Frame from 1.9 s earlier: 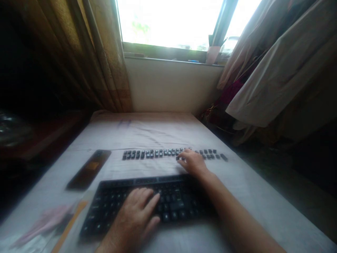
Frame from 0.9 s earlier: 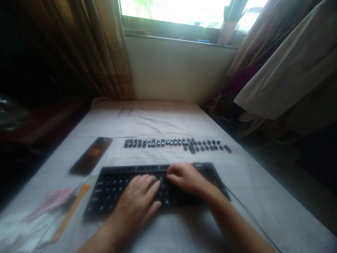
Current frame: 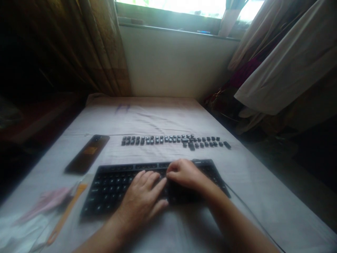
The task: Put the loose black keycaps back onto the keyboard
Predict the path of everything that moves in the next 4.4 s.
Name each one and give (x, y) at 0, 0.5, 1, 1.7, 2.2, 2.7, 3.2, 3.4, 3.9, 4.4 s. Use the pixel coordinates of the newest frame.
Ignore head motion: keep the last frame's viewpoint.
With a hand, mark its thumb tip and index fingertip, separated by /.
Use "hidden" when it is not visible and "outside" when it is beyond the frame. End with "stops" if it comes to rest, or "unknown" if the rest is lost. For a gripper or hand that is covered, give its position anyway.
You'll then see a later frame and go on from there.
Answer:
small black keycap: (185, 145) (185, 145) (185, 145) (185, 145) (185, 145) (185, 145) (174, 173) stops
left hand: (166, 198)/(166, 180) (166, 197)/(166, 180) (166, 198)/(166, 180) (163, 197)/(165, 180) (164, 196)/(166, 180) (163, 196)/(166, 180) (164, 196)/(166, 181) (165, 196)/(167, 181) (174, 198)/(172, 179) (173, 197)/(172, 179)
right hand: (170, 175)/(166, 177) (170, 176)/(166, 178) (169, 176)/(165, 178) (192, 146)/(190, 149) (188, 146)/(185, 142) (185, 146)/(184, 144) (177, 176)/(172, 173) (175, 178)/(171, 175) (174, 178)/(171, 177) (174, 172)/(172, 175)

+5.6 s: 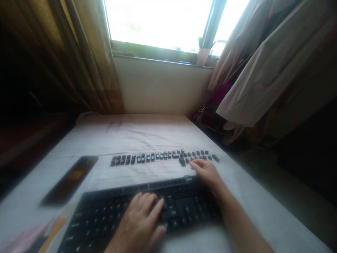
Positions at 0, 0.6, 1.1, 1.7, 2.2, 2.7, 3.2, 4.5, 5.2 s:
long black keycap: (182, 162) (182, 162) (182, 167) (173, 199) (172, 201) (173, 201) (173, 201) (173, 201) hidden
left hand: (164, 223)/(163, 202) (162, 223)/(163, 202) (162, 222)/(164, 202) (163, 223)/(165, 204) (164, 230)/(171, 208) (164, 230)/(171, 208) (166, 231)/(171, 209) (167, 233)/(173, 210) (164, 229)/(173, 209)
right hand: (190, 163)/(190, 168) (187, 166)/(182, 159) (186, 173)/(182, 165) (179, 207)/(172, 197) (178, 208)/(171, 199) (179, 207)/(170, 198) (179, 208)/(170, 199) (176, 206)/(168, 197) (200, 171)/(195, 168)

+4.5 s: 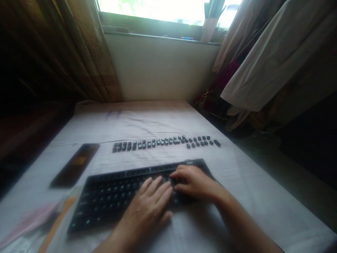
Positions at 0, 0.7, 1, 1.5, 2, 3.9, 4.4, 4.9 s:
left hand: (168, 209)/(173, 190) (165, 206)/(174, 189) (166, 203)/(173, 189) (159, 203)/(170, 191) (164, 221)/(168, 216) unknown
right hand: (176, 186)/(169, 179) (200, 154)/(195, 153) (201, 155)/(196, 155) (199, 155)/(194, 155) (202, 152)/(197, 150) (191, 147)/(187, 144) stops

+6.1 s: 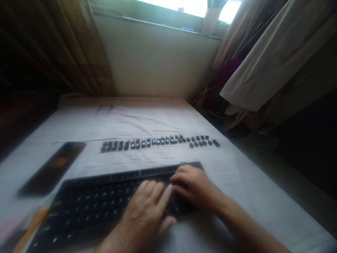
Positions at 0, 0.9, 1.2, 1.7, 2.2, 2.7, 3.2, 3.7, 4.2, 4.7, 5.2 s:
small black keycap: (192, 145) (192, 145) (192, 145) (192, 145) (192, 145) (192, 145) (192, 145) (192, 146) (192, 145) (189, 144) (177, 181)
left hand: (174, 217)/(171, 189) (174, 211)/(171, 189) stops
right hand: (173, 186)/(171, 183) (174, 184)/(170, 183) (176, 182)/(170, 182) (174, 184)/(172, 189) (184, 170)/(179, 172) (203, 140)/(199, 142) (195, 146)/(191, 143) (193, 146)/(190, 145) (193, 146)/(190, 147) (190, 147)/(188, 146) (180, 186)/(176, 181)

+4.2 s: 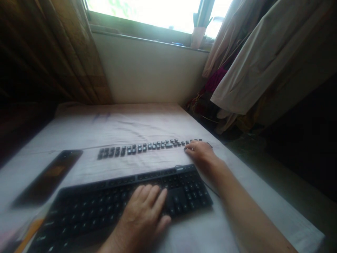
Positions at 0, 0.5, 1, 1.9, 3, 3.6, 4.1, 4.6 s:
small black keycap: (186, 148) (183, 148) (172, 184) (172, 182) (171, 183) hidden hidden hidden
left hand: (168, 213)/(166, 192) (168, 213)/(167, 192) (168, 211)/(166, 192) (176, 217)/(172, 191) (175, 213)/(171, 190) (174, 215)/(170, 191) (172, 219)/(170, 193) (172, 216)/(171, 191)
right hand: (187, 150)/(185, 150) (184, 151)/(182, 150) (176, 188)/(171, 184) (174, 185)/(170, 185) (174, 184)/(171, 186) (198, 143)/(194, 143) (191, 149)/(188, 146) (187, 152)/(184, 151)

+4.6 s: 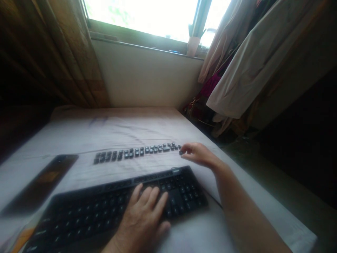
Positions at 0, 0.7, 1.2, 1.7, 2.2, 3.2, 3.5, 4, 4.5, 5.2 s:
small black keycap: (181, 153) (174, 182) (175, 183) (175, 182) (175, 182) hidden hidden hidden hidden hidden
small black keycap: (192, 150) (192, 150) (192, 150) (192, 150) (192, 150) (192, 150) (192, 150) (191, 148) (180, 172) (182, 175)
left hand: (170, 221)/(168, 195) (174, 220)/(172, 196) (179, 216)/(176, 190) (179, 216)/(176, 191) (179, 215)/(175, 192) (180, 217)/(175, 190) (179, 218)/(175, 190) (179, 218)/(176, 191) (180, 217)/(176, 191) (179, 214)/(176, 191)
right hand: (184, 156)/(181, 154) (179, 188)/(174, 185) (178, 188)/(174, 186) (176, 183)/(173, 185) (176, 184)/(173, 186) (195, 151)/(192, 149) (194, 153)/(190, 148) (191, 151)/(188, 149) (183, 174)/(179, 173) (183, 178)/(179, 179)

